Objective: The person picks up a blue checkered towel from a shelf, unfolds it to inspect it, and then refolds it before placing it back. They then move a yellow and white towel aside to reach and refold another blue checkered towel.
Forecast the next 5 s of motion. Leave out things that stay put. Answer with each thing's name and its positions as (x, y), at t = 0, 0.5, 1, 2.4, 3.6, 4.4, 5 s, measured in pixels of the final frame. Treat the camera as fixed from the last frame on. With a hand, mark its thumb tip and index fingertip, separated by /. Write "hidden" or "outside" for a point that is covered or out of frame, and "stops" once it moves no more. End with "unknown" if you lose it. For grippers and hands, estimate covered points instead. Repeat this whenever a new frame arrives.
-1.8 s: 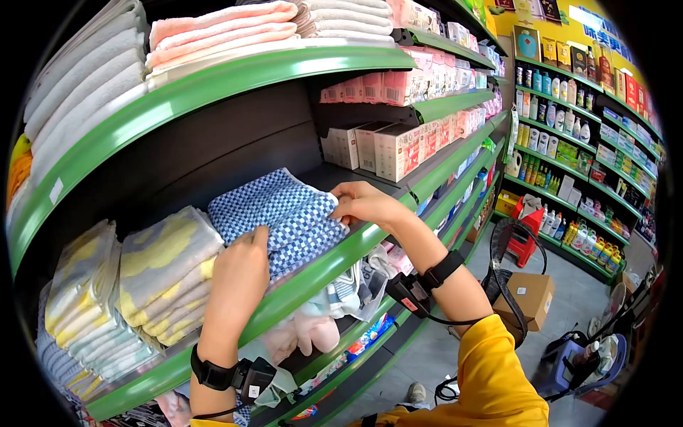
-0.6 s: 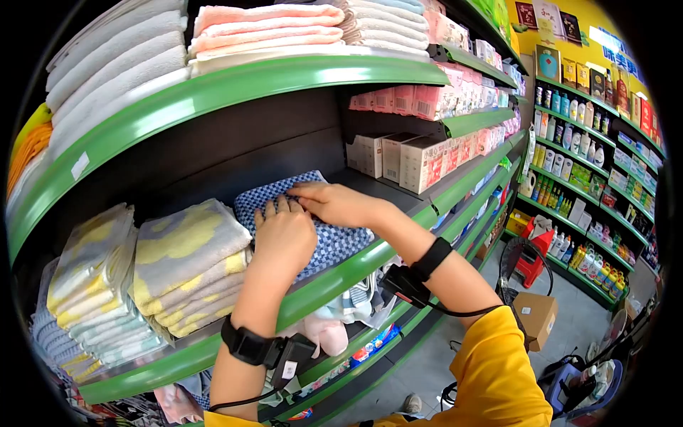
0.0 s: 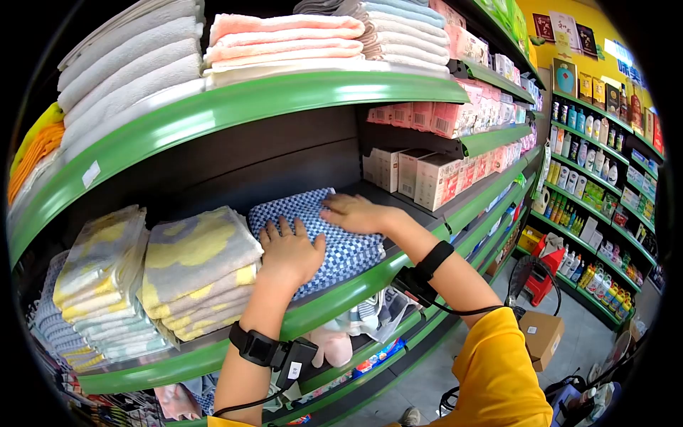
blue checkered towel: hidden hidden hidden hidden (215, 395) (195, 393) (195, 389)
left hand: (319, 235)/(293, 218) (331, 260)/(304, 240) (282, 272)/(300, 247) (293, 279)/(288, 273) (321, 390)/(325, 378) (201, 369)/(199, 351) (173, 355)/(166, 341)
right hand: (320, 215)/(323, 199) (339, 219)/(339, 203) (359, 249)/(345, 224) (368, 250)/(354, 225) (340, 369)/(340, 359) (227, 408)/(213, 380) (213, 362)/(215, 348)

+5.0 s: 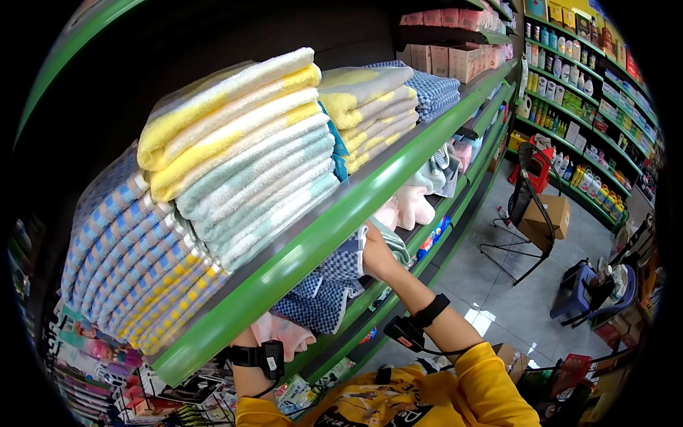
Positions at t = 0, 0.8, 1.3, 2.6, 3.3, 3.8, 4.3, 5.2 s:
blue checkered towel: (339, 267) (411, 267) (483, 256) (526, 235) (543, 231) (528, 245) (533, 255) (535, 232)
left hand: (253, 283)/(238, 271) (387, 290)/(372, 237) (445, 276)/(444, 243) (439, 225)/(435, 222) (458, 217)/(452, 212) (474, 234)/(474, 225) (505, 227)/(505, 240) (507, 223)/(496, 229)
right hand: (344, 228)/(339, 214) (439, 239)/(427, 234) (483, 243)/(480, 230) (559, 199)/(554, 208) (573, 213)/(572, 222) (540, 222)/(541, 226) (511, 242)/(513, 235) (522, 245)/(517, 235)

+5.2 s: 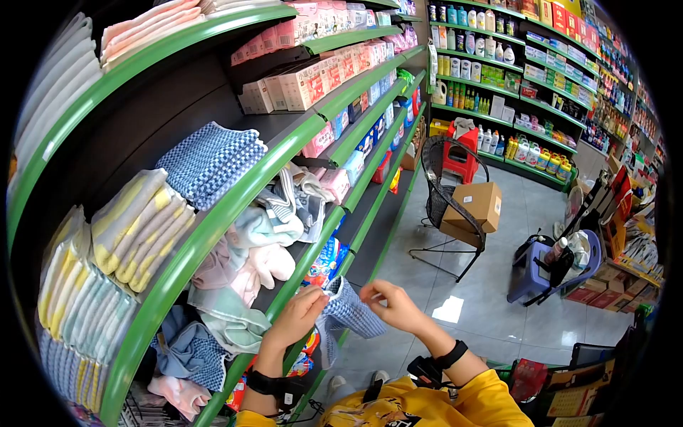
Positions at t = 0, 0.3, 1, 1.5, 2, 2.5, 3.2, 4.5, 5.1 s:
blue checkered towel: (347, 315) (343, 335) (325, 330) (354, 311) (355, 310) (354, 292) (352, 300) (346, 316) (359, 306)
left hand: (327, 295)/(318, 301) (330, 306)/(326, 310) (271, 321)/(262, 324) (266, 311)/(260, 305) (258, 306)/(269, 304) (277, 290)/(278, 279) (281, 290)/(294, 282) (302, 318)/(318, 311) (338, 327)/(333, 320)
right hand: (371, 306)/(361, 296) (355, 329)/(342, 313) (424, 285)/(424, 281) (440, 255)/(441, 252) (439, 249)/(438, 250) (436, 235)/(439, 233) (452, 250)/(453, 246) (373, 278)/(367, 275) (379, 264)/(369, 262)

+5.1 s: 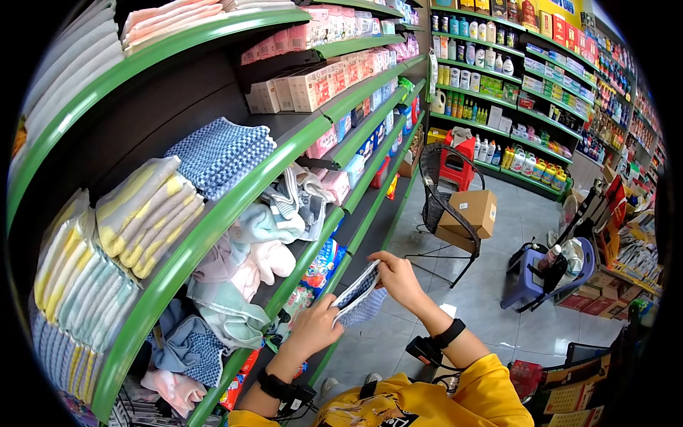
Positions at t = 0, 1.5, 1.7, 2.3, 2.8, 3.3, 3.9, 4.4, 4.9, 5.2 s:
blue checkered towel: (361, 299) (359, 308) (353, 300) (345, 287) (359, 281) (347, 290) (356, 292) (352, 283) (351, 291) (357, 287)
left hand: (340, 319)/(334, 313) (321, 274)/(309, 254) (304, 274)/(285, 248) (330, 325)/(324, 283) (333, 295)/(335, 274) (315, 284)/(317, 271) (319, 288)/(319, 269) (318, 286)/(313, 261) (298, 293)/(306, 285) (294, 295)/(306, 295)
right hand: (381, 259)/(371, 257) (391, 282)/(382, 267) (384, 275)/(373, 264) (369, 241)/(355, 228) (418, 245)/(392, 246) (383, 272)/(378, 260) (393, 272)/(386, 247) (393, 269)/(388, 251) (410, 267)/(403, 269) (404, 254)/(387, 238)

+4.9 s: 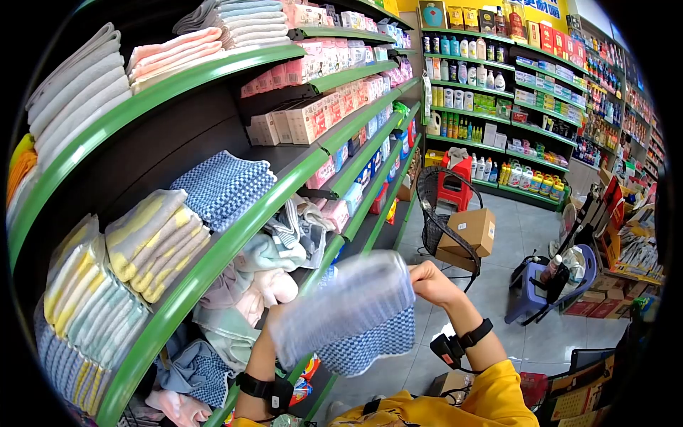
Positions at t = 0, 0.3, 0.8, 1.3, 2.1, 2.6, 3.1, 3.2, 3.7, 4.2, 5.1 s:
blue checkered towel: (350, 315) (355, 310) (356, 317) (360, 301) (357, 289) (336, 292) (335, 304) (338, 306) (315, 248) (248, 144) (215, 167)
left hand: (301, 318)/(308, 311) (297, 319)/(308, 319) (295, 320)/(313, 321) (331, 320)/(325, 295) (341, 294)/(361, 290) (293, 294)/(316, 286) (288, 304)/(310, 295) (293, 307)/(312, 297) (292, 260)/(281, 236) (220, 154)/(205, 125) (184, 186)/(174, 172)
right hand: (405, 290)/(398, 293) (398, 278)/(381, 265) (388, 290)/(375, 280) (374, 283)/(362, 272) (363, 282)/(352, 263) (358, 321)/(341, 299) (368, 278)/(363, 290) (365, 279)/(357, 284) (345, 224)/(342, 211) (272, 119)/(265, 116) (239, 150)/(243, 138)

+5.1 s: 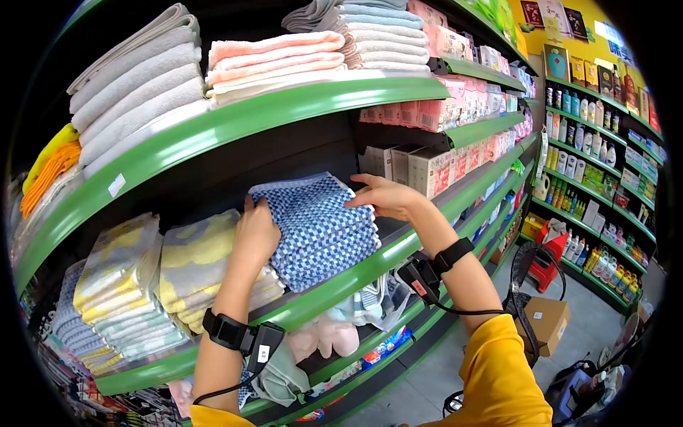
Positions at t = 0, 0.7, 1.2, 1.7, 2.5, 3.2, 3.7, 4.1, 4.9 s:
left hand: (267, 223)/(261, 200) (313, 239)/(298, 208) (307, 244)/(312, 212) (298, 203)/(282, 197) (314, 230)/(292, 211) (316, 225)/(284, 205) (308, 277)/(299, 226) (319, 249)/(298, 221) (252, 224)/(238, 204)
right hand: (345, 202)/(354, 179) (343, 196)/(343, 182) (346, 194)/(356, 178) (343, 194)/(351, 179) (318, 213)/(315, 199) (310, 217)/(306, 201) (329, 211)/(341, 193) (339, 211)/(344, 189) (292, 217)/(301, 198)

